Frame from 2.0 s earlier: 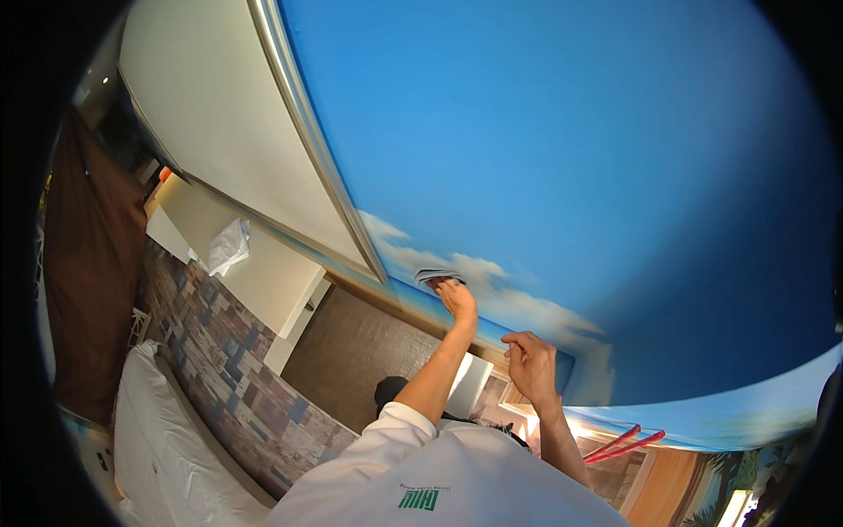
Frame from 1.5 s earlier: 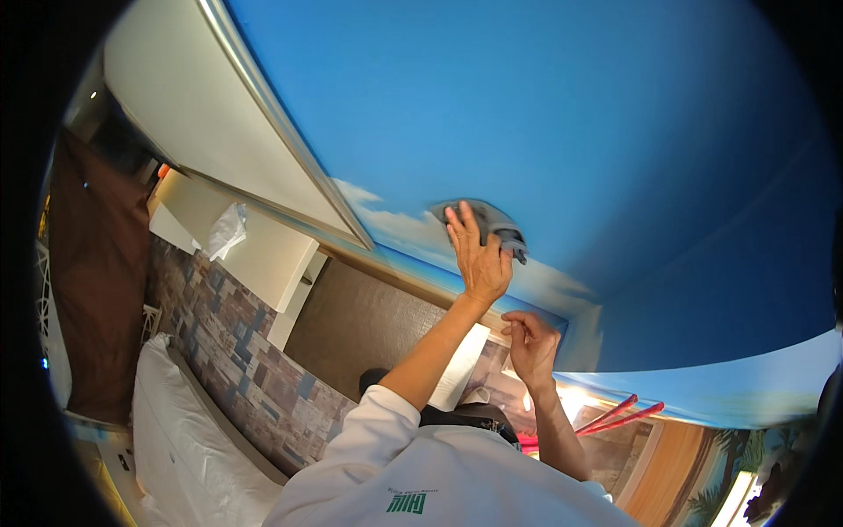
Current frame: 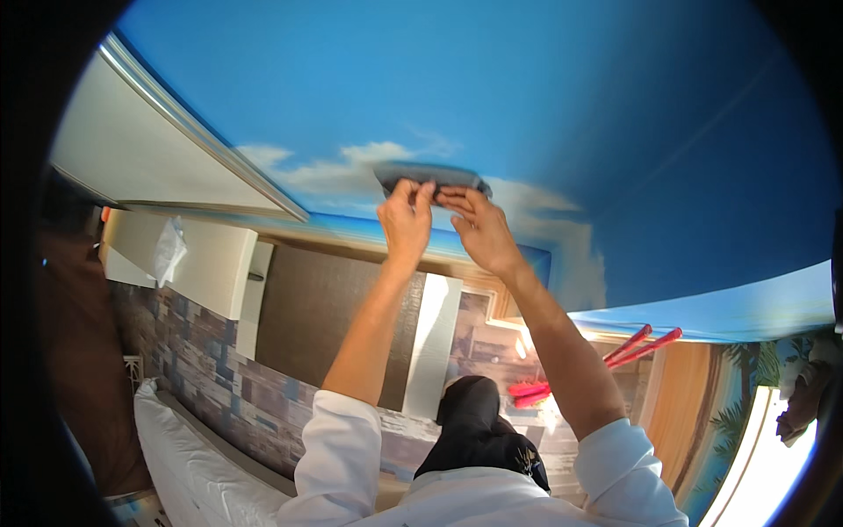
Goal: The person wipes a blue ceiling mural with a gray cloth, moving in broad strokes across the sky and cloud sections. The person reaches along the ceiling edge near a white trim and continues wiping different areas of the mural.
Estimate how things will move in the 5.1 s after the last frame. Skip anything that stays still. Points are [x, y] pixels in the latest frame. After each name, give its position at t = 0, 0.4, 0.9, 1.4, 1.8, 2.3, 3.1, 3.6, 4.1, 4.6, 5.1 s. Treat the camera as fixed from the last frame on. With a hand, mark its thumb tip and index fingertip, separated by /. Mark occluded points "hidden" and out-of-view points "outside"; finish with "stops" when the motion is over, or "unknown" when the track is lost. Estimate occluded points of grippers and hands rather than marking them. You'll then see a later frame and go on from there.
gray cloth: [431, 180] [416, 163] [431, 205] [443, 187] [444, 143] [406, 187] [510, 192] [544, 204] [583, 190] [519, 246] [466, 216]
left hand: [429, 184]/[422, 194] [417, 160]/[415, 167] [422, 200]/[418, 207] [374, 216]/[375, 202] [343, 212]/[345, 211] [345, 188]/[344, 178] [421, 191]/[425, 193] [427, 189]/[430, 192] [427, 193]/[431, 199] [427, 193]/[431, 200] [408, 203]/[410, 211]
right hand: [453, 217]/[446, 191] [457, 186]/[450, 164] [438, 237]/[435, 222] [400, 187]/[413, 167] [413, 140]/[449, 119] [375, 198]/[378, 176] [466, 183]/[510, 171] [507, 185]/[555, 185] [550, 170]/[601, 177] [507, 235]/[538, 245] [445, 216]/[458, 204]

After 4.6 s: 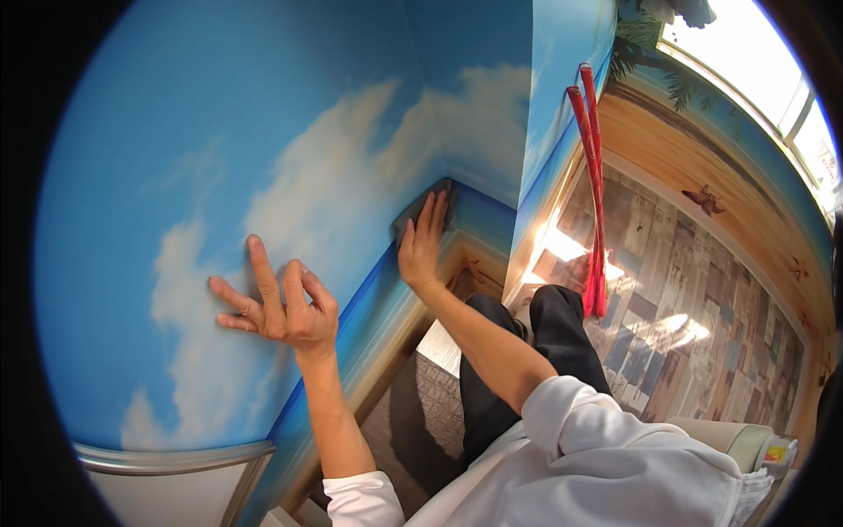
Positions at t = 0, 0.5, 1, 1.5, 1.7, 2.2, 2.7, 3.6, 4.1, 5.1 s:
gray cloth: [423, 213] [357, 252] [347, 220] [320, 211] [359, 98] [425, 208] [345, 9] [389, 137] [359, 281] [457, 282]
left hand: [290, 267]/[303, 269] [294, 303]/[304, 304] [300, 301]/[311, 303] [301, 301]/[312, 301] [302, 300]/[315, 300] [304, 293]/[317, 296] [308, 293]/[320, 294] [353, 346]/[357, 344] [351, 377]/[351, 374] [412, 353]/[414, 347]
right hand: [404, 222]/[431, 191] [346, 281]/[334, 250] [330, 262]/[318, 221] [303, 264]/[282, 222] [328, 143]/[331, 86] [413, 222]/[432, 187] [318, 37]/outside [365, 163]/[383, 112] [352, 306]/[338, 279] [454, 278]/[442, 278]

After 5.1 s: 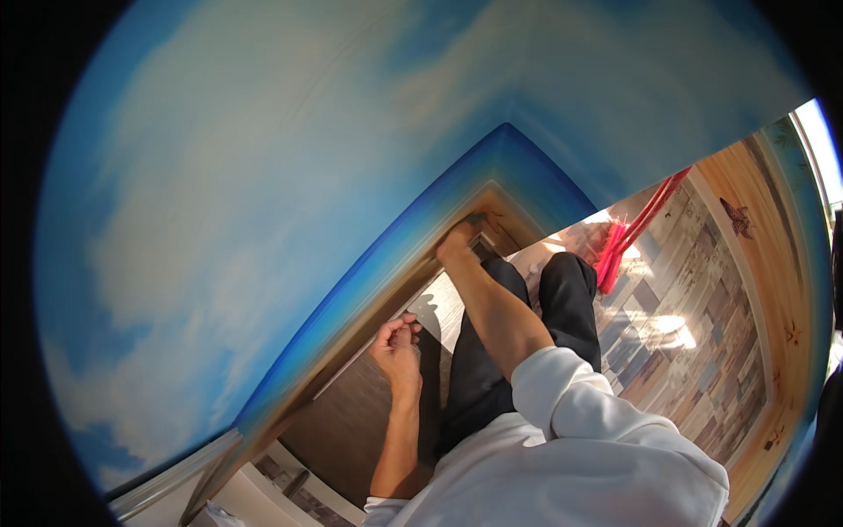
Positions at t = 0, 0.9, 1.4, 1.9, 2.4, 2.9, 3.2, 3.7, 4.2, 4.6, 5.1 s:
gray cloth: [468, 225] [474, 199] [351, 283] [425, 228] [451, 208] [440, 164] [466, 204] [474, 173] [398, 251] [350, 290] [363, 233]
left hand: [403, 322]/[406, 316] [382, 337]/[385, 331] [343, 353]/[341, 348] [358, 344]/[358, 341] [367, 332]/[370, 329] [393, 312]/[398, 311] [398, 319]/[401, 316] [403, 326]/[407, 320] [392, 331]/[393, 326] [352, 297]/[359, 289] [358, 246]/[375, 243]
right hand: [465, 221]/[451, 216] [473, 185]/[451, 187] [343, 295]/[377, 250] [427, 227]/[440, 217] [443, 209]/[468, 191] [423, 182]/[463, 141] [467, 198]/[482, 187] [478, 157]/[472, 146] [387, 250]/[425, 216] [350, 308]/[379, 260] [389, 231]/[392, 231]

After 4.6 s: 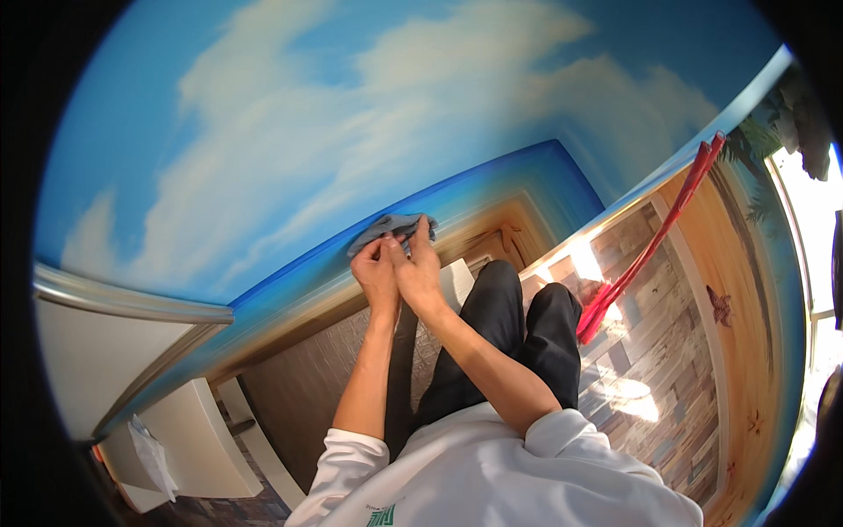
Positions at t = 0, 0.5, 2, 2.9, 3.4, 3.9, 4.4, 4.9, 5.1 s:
gray cloth: [391, 232] [430, 182] [362, 301] [314, 305] [335, 281] [287, 278] [325, 292] [329, 241] [373, 267]
left hand: [391, 238]/[397, 237] [427, 186]/[436, 193] [353, 289]/[349, 282] [313, 291]/[306, 298] [330, 277]/[328, 281] [276, 280]/[272, 288] [316, 295]/[317, 295] [322, 249]/[331, 266] [365, 267]/[372, 272]
right hand: [390, 242]/[424, 218] [450, 188]/[450, 191] [441, 258]/[442, 240] [414, 280]/[415, 265] [429, 282]/[427, 268] [328, 295]/[323, 286] [322, 292]/[320, 296] [345, 240]/[340, 248] [377, 262]/[376, 269]

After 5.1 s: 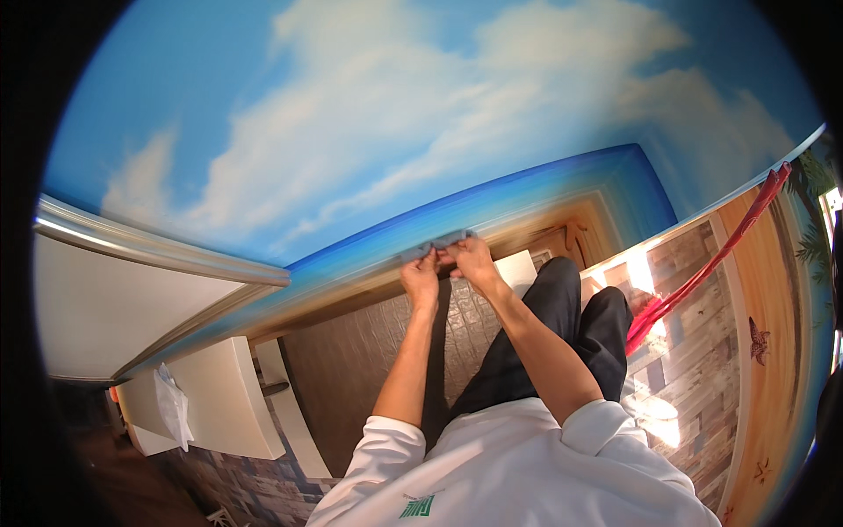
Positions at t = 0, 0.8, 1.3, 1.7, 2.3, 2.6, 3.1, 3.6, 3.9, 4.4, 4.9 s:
gray cloth: [437, 246] [492, 232] [523, 173] [521, 227] [576, 169] [558, 204] [486, 245] [387, 284] [364, 291] [293, 296] [293, 291]
left hand: [429, 246]/[435, 251] [485, 235]/[485, 248] [520, 181]/[514, 191] [512, 231]/[516, 234] [566, 177]/[563, 186] [555, 206]/[559, 214] [479, 252]/[483, 255] [378, 283]/[384, 269] [341, 296]/[349, 277] [297, 291]/[284, 291] [318, 269]/[290, 265]
right hand: [443, 243]/[441, 249] [499, 228]/[497, 232] [536, 180]/[540, 179] [523, 228]/[528, 227] [584, 172]/[588, 171] [567, 203]/[568, 202] [486, 247]/[485, 249] [407, 286]/[404, 280] [434, 281]/[429, 277] [393, 292]/[388, 290] [375, 307]/[369, 306]

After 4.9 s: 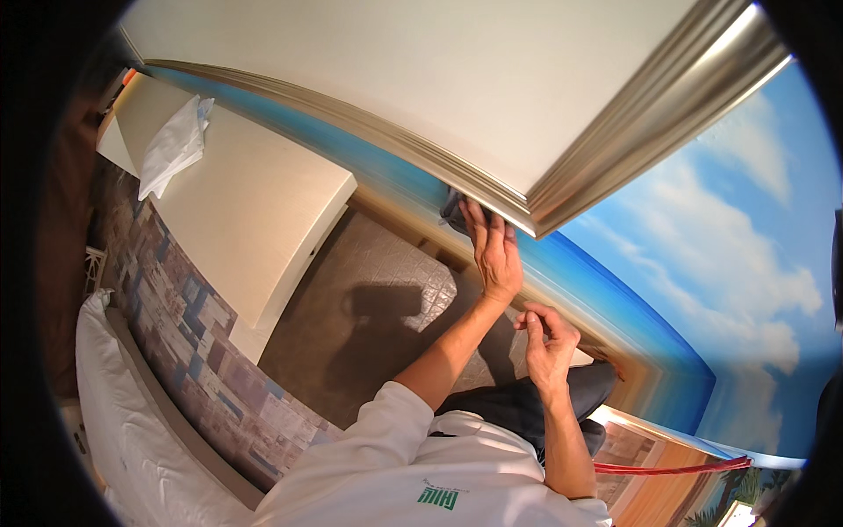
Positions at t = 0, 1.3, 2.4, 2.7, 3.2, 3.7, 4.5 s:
gray cloth: [464, 213] [417, 236] [475, 242] [390, 188] [425, 192] [412, 184] [369, 162]
left hand: [507, 227]/[494, 197] [407, 219]/[416, 212] [475, 238]/[459, 228] [395, 179]/[379, 172] [441, 189]/[418, 161] [441, 177]/[414, 152] [387, 162]/[365, 148]
right hand: [530, 313]/[525, 307] [478, 331]/[471, 326] [496, 334]/[489, 328] [487, 337]/[479, 328] [494, 336]/[488, 329] [492, 343]/[485, 334] [498, 341]/[494, 332]

